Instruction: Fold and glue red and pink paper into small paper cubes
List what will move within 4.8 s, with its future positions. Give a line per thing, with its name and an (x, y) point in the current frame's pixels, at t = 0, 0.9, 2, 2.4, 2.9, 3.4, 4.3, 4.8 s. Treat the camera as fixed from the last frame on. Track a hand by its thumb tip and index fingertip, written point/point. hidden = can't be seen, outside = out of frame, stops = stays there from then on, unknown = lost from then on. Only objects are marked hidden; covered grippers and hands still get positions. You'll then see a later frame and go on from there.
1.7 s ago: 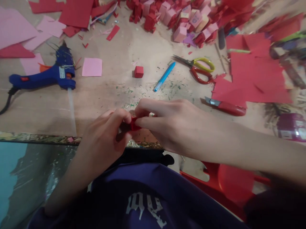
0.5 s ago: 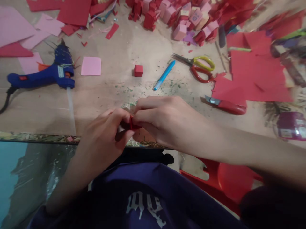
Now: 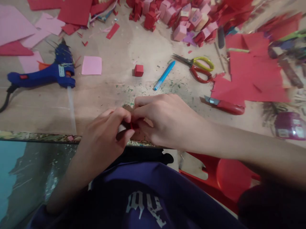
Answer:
red paper box with pink folded strip: (133, 126) (134, 123) (135, 124) (140, 120) (166, 113) (152, 114) stops
left hand: (125, 126)/(129, 124) (129, 126)/(130, 123) (130, 125)/(131, 122) (138, 125)/(135, 118) (154, 118)/(157, 97) (147, 117)/(148, 114) (148, 112)/(147, 109) (148, 112)/(147, 110)
right hand: (136, 124)/(137, 127) (136, 120)/(134, 121) (146, 113)/(136, 117) (150, 120)/(144, 120) (189, 105)/(179, 96) (161, 111)/(159, 111) stops

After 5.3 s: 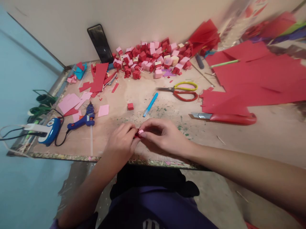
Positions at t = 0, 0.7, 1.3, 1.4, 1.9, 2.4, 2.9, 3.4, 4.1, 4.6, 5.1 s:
red paper box with pink folded strip: (139, 134) (138, 135) (143, 134) (145, 131) (142, 120) (122, 120) (122, 118) (121, 117) (122, 116) (122, 117) (122, 111)
blue hot glue gun: (85, 120) (85, 120) (85, 120) (85, 120) (90, 117) (73, 118) (83, 121) (86, 122) (87, 122) (87, 122) (77, 113)
left hand: (139, 134)/(139, 134) (140, 138)/(139, 132) (121, 133)/(118, 126) (115, 127)/(114, 120) (83, 124)/(88, 113) (83, 120)/(87, 121) (90, 126)/(94, 128) (92, 127)/(94, 131) (94, 127)/(94, 133) (95, 127)/(94, 133) (82, 117)/(79, 108)
right hand: (139, 133)/(138, 134) (140, 131)/(140, 132) (139, 127)/(141, 125) (139, 125)/(141, 124) (132, 113)/(135, 112) (113, 115)/(115, 113) (115, 115)/(117, 114) (117, 116)/(116, 115) (116, 115)/(116, 115) (116, 114)/(117, 113) (113, 103)/(118, 102)

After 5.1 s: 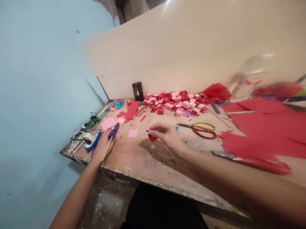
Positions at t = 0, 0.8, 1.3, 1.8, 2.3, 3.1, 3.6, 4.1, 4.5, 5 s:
red paper box with pink folded strip: (152, 137) (182, 134) (174, 141) (172, 142) (171, 142) (171, 141) (172, 143) (173, 142) (177, 143) (176, 143)
small red paper cube: hidden (154, 135) (154, 132) (157, 134) (158, 135) (158, 135) (158, 135) (161, 135) (164, 136) (165, 136)
left hand: (116, 136)/(115, 129) (158, 138)/(161, 133) (158, 133)/(160, 131) (162, 136)/(161, 133) stops
right hand: (148, 130)/(150, 130) (175, 125)/(176, 125) (172, 136)/(171, 135) (171, 136)/(169, 136) (170, 136)/(168, 137) (170, 136)/(168, 137) (170, 136)/(168, 137) (170, 138)/(168, 139) (168, 140)/(165, 139) (168, 140)/(163, 139)

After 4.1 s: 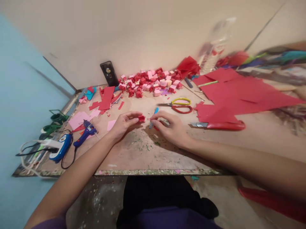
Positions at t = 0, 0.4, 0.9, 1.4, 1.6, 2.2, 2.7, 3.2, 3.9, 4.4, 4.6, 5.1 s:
left hand: (142, 119)/(141, 114) (143, 120)/(142, 115) (143, 120)/(142, 115) (144, 121)/(143, 116) (144, 120)/(141, 115) (146, 122)/(142, 116) (146, 122)/(142, 116) (146, 122)/(142, 116) (145, 123)/(142, 116) (145, 123)/(142, 116) stops

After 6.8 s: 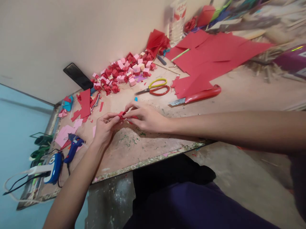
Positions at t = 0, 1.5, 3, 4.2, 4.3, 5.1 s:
red paper box with pink folded strip: (134, 117) (130, 117) (128, 121) (127, 119) stops
left hand: (122, 116)/(119, 116) (119, 114)/(117, 113) (124, 122)/(127, 121) (125, 122)/(128, 119) (126, 123)/(127, 118) (126, 122)/(127, 115)
right hand: (128, 118)/(122, 121) (126, 122)/(118, 120) (126, 126)/(118, 112) (124, 121)/(121, 117) (125, 121)/(121, 117) (126, 122)/(123, 119)

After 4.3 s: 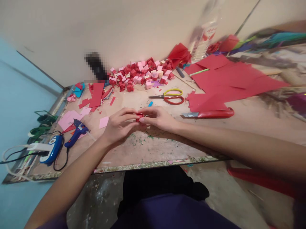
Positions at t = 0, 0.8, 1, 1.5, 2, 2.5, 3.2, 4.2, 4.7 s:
left hand: (138, 122)/(141, 118) (138, 121)/(140, 115) (137, 121)/(140, 113) (130, 112)/(132, 112) (128, 112)/(131, 115) (128, 111)/(130, 116) (50, 90)/(63, 93) (91, 148)/(95, 145) (92, 147)/(95, 145)
right hand: (138, 120)/(134, 116) (138, 122)/(135, 118) (138, 122)/(135, 117) (140, 114)/(139, 114) (139, 114)/(138, 111) (139, 116)/(138, 112) (144, 120)/(141, 113) (109, 100)/(106, 97) (92, 109)/(87, 108)

